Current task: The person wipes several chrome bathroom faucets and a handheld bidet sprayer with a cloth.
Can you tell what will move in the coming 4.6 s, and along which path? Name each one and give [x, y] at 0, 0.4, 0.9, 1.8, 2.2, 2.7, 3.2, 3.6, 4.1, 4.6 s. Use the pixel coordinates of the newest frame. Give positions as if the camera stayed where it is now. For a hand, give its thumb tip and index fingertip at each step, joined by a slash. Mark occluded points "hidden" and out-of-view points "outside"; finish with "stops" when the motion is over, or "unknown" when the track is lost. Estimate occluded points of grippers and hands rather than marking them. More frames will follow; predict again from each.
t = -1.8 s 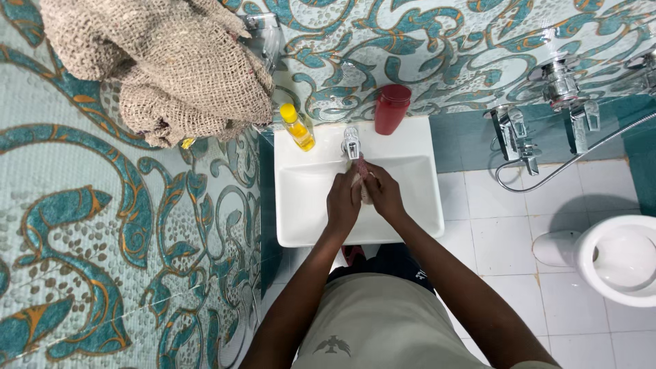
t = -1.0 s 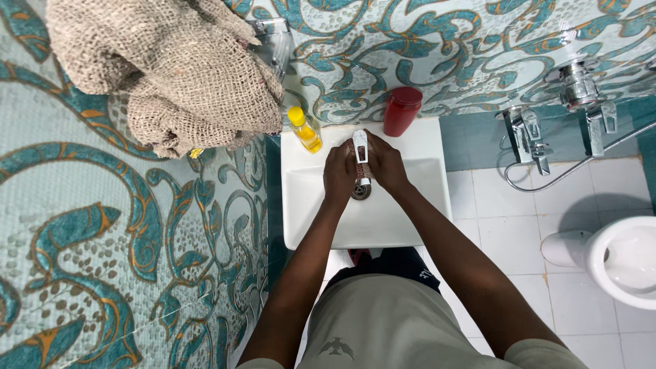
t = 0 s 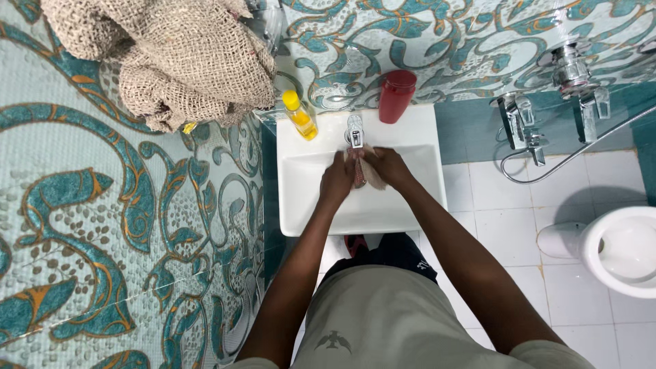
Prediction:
small beige woven cloth with red stripe: [364, 172] [367, 136] [368, 99] [365, 176] [370, 149] [373, 180] [369, 174] [370, 149] [372, 111] [374, 113]
left hand: [353, 158]/[345, 159] [363, 139]/[335, 113] [367, 96]/[366, 97] [358, 181]/[354, 168] [363, 157]/[360, 132] [361, 159]/[355, 164] [360, 162]/[355, 167] [367, 158]/[349, 143] [369, 110]/[362, 109] [371, 120]/[365, 107]
right hand: [363, 154]/[364, 162] [373, 135]/[391, 121] [374, 95]/[369, 92] [371, 180]/[376, 163] [378, 154]/[379, 127] [369, 159]/[365, 161] [368, 162]/[372, 167] [379, 150]/[390, 126] [377, 108]/[364, 115] [379, 117]/[380, 103]

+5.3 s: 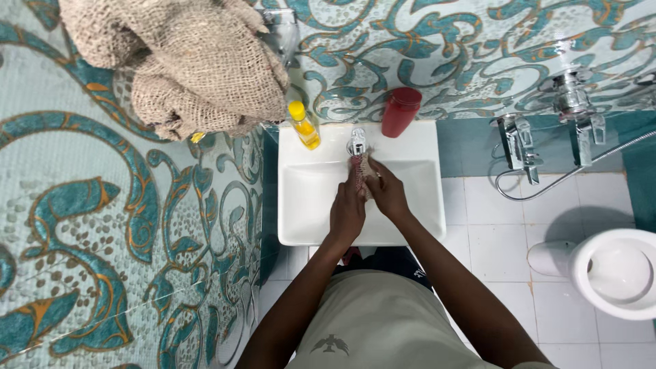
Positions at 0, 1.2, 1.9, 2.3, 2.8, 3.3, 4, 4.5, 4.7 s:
small beige woven cloth with red stripe: [362, 172] [360, 205] [469, 261] [565, 285] [597, 213] [572, 137] [568, 134] [566, 129] [569, 150]
left hand: [362, 193]/[351, 166] [356, 210]/[346, 200] [461, 247]/[461, 236] [569, 289]/[566, 254] [579, 205]/[573, 195] [566, 131]/[560, 109] [573, 127]/[556, 116] [573, 123]/[558, 116] [572, 146]/[559, 138]
right hand: [369, 180]/[372, 162] [365, 202]/[364, 202] [491, 268]/[483, 250] [585, 283]/[571, 272] [616, 219]/[644, 182] [574, 134]/[604, 110] [570, 125]/[564, 121] [567, 121]/[567, 107] [566, 146]/[561, 134]

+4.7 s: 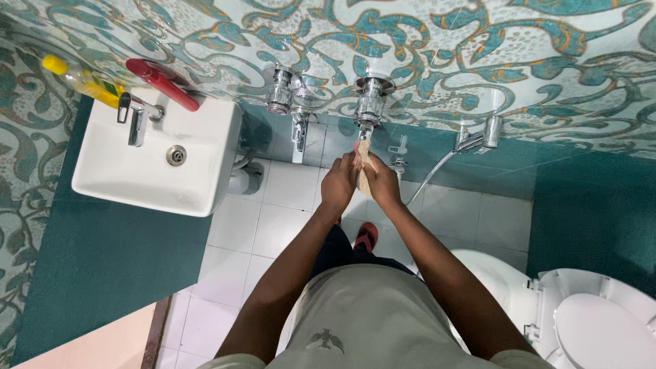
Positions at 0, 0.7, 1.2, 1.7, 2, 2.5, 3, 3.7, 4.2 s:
small beige woven cloth with red stripe: [363, 168] [372, 153] [372, 154] [372, 165] [372, 164] [362, 203] [307, 130] [305, 136] [304, 142]
left hand: [359, 164]/[353, 154] [366, 145]/[356, 147] [364, 143]/[355, 143] [363, 153]/[354, 146] [368, 154]/[356, 150] [357, 199]/[344, 194] [298, 133]/[277, 109] [304, 130]/[300, 119] [302, 130]/[301, 121]
right hand: [364, 164]/[365, 151] [369, 143]/[374, 140] [373, 143]/[373, 144] [370, 146]/[377, 140] [376, 149]/[368, 155] [361, 195]/[360, 196] [317, 134]/[341, 109] [309, 127]/[308, 118] [311, 128]/[315, 123]

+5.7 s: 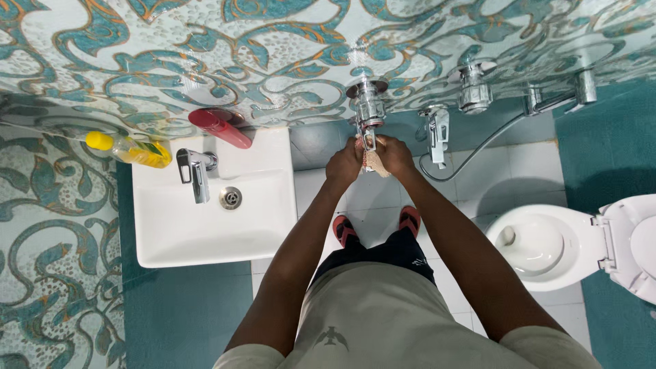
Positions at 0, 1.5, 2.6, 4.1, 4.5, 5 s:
small beige woven cloth with red stripe: [373, 160] [373, 84] [371, 77] [477, 59] [461, 40] [461, 43]
left hand: [361, 147]/[355, 146] [388, 110]/[355, 82] [370, 108]/[360, 98] [486, 69]/[445, 41] [474, 83]/[440, 63] [451, 72]/[440, 73]
right hand: [371, 143]/[371, 141] [364, 70]/[369, 94] [375, 87]/[387, 91] [465, 23]/[455, 50] [460, 38]/[462, 61] [466, 53]/[478, 43]

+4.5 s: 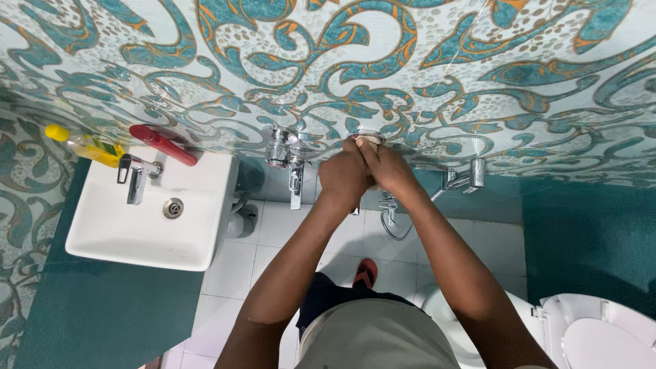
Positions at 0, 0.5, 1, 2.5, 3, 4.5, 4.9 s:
small beige woven cloth with red stripe: [367, 142] [366, 145] [367, 137] [374, 204] [367, 175] [387, 321] [414, 278]
left hand: [372, 180]/[348, 156] [357, 165]/[349, 163] [366, 152]/[350, 147] [368, 187]/[358, 189] [366, 192]/[352, 179] [391, 314]/[400, 300] [408, 274]/[423, 265]
right hand: [361, 142]/[371, 158] [360, 155]/[383, 149] [367, 134]/[371, 148] [370, 177]/[369, 186] [371, 177]/[369, 190] [403, 318]/[401, 300] [420, 274]/[431, 263]

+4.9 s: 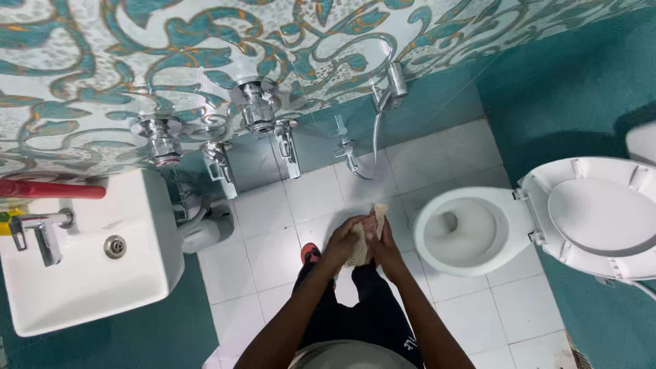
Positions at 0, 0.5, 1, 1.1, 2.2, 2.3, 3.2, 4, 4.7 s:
small beige woven cloth with red stripe: [366, 236] [363, 195] [363, 176] [364, 177] [352, 193] [352, 189] [362, 192] [365, 200] [364, 198]
left hand: [357, 236]/[367, 217] [359, 210]/[357, 191] [353, 202]/[352, 184] [350, 203]/[348, 187] [350, 205]/[340, 190] [351, 200]/[340, 184] [361, 196]/[355, 183] [362, 196]/[362, 195] [361, 193]/[361, 194]
right hand: [368, 229]/[376, 210] [363, 202]/[375, 184] [358, 189]/[360, 173] [356, 190]/[355, 173] [365, 188]/[368, 177] [358, 189]/[362, 176] [363, 188]/[364, 178] [364, 190]/[366, 190] [363, 185]/[369, 188]

